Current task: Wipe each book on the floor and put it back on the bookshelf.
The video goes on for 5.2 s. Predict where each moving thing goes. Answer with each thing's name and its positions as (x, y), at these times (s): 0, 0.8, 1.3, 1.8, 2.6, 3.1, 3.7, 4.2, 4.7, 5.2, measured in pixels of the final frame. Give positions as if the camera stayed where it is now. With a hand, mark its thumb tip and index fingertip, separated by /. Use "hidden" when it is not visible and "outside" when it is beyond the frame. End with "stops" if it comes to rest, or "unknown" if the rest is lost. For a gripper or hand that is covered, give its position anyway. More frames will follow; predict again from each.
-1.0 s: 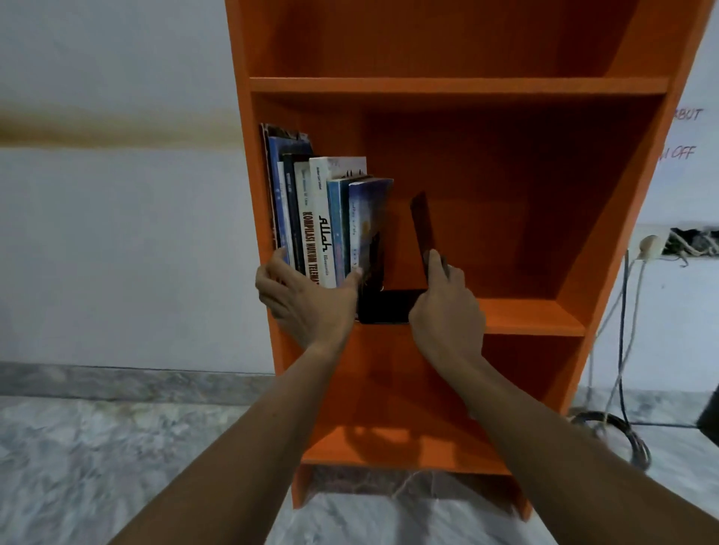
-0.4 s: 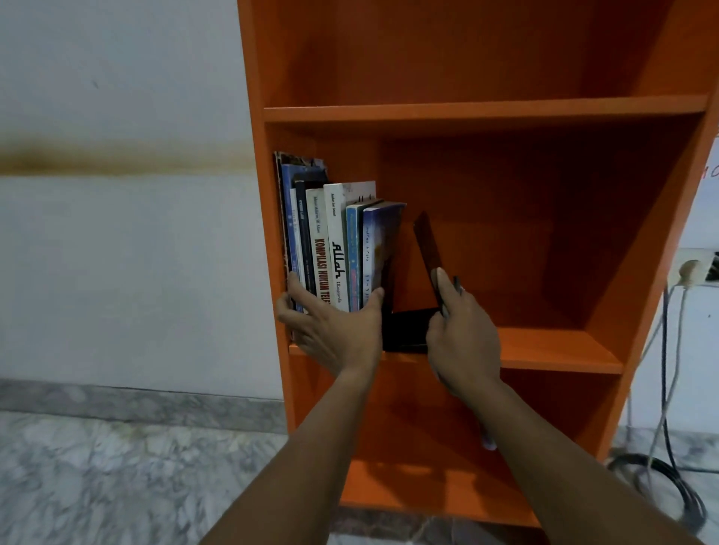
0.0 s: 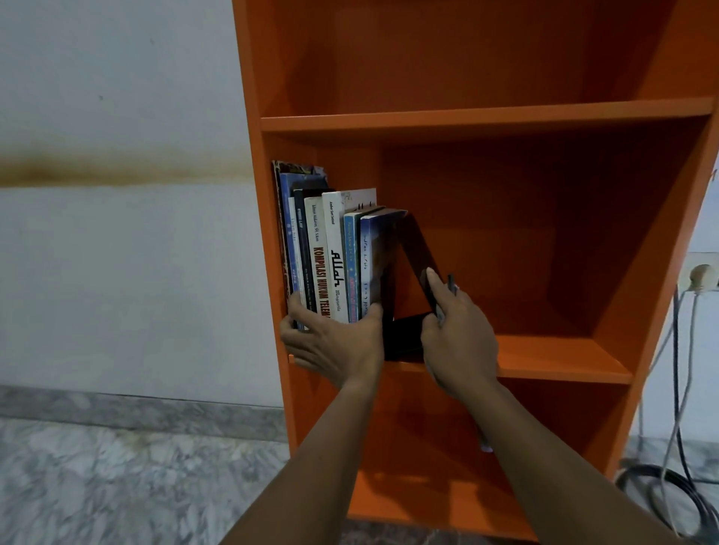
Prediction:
grey and purple rag: (483, 436) (459, 402) (487, 438) (450, 419) (401, 387) (401, 389) (385, 387) (385, 389) (383, 395) (375, 385)
black metal bookend: (422, 292) (429, 296) (437, 297) (425, 300) (380, 288) (377, 294) (367, 297) (368, 298) hidden hidden
row of upright books: (335, 264) (337, 261) (335, 261) (336, 254) (333, 252) (332, 263) (324, 262) (326, 263) (313, 223) (313, 223)
left hand: (378, 303)/(299, 295) (376, 311)/(298, 299) (377, 303)/(301, 300) (379, 294)/(306, 294) (377, 299)/(305, 296) (348, 301)/(314, 295) (296, 314)/(291, 311) (294, 315)/(290, 314) (328, 339)/(334, 336) (262, 263)/(298, 272)
right hand: (433, 311)/(434, 264) (438, 320)/(441, 272) (448, 323)/(448, 275) (426, 329)/(438, 282) (375, 335)/(383, 285) (369, 329)/(376, 291) (343, 329)/(355, 301) (345, 329)/(356, 300) (375, 336)/(391, 270) (455, 248)/(471, 157)

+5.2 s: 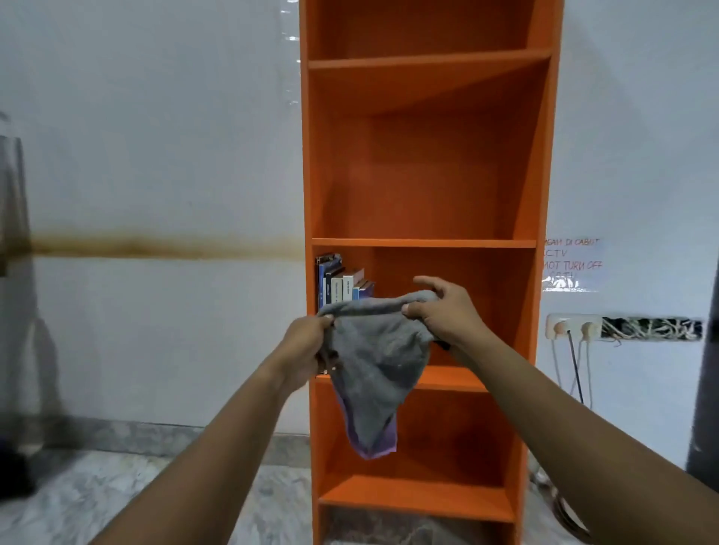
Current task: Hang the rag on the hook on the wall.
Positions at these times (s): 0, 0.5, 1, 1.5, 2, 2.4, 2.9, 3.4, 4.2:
grey and purple rag: (374, 365) (386, 396) (277, 377) (201, 203) outside outside outside (261, 21) (291, 43)
left hand: (332, 317)/(345, 321) (369, 372)/(353, 344) (263, 348)/(278, 334) (218, 183)/(220, 184) outside outside outside outside (297, 2)/(303, 7)
right hand: (402, 313)/(411, 278) (382, 325)/(376, 322) (300, 328)/(300, 331) (240, 177)/(240, 179) outside outside outside outside outside/(307, 8)

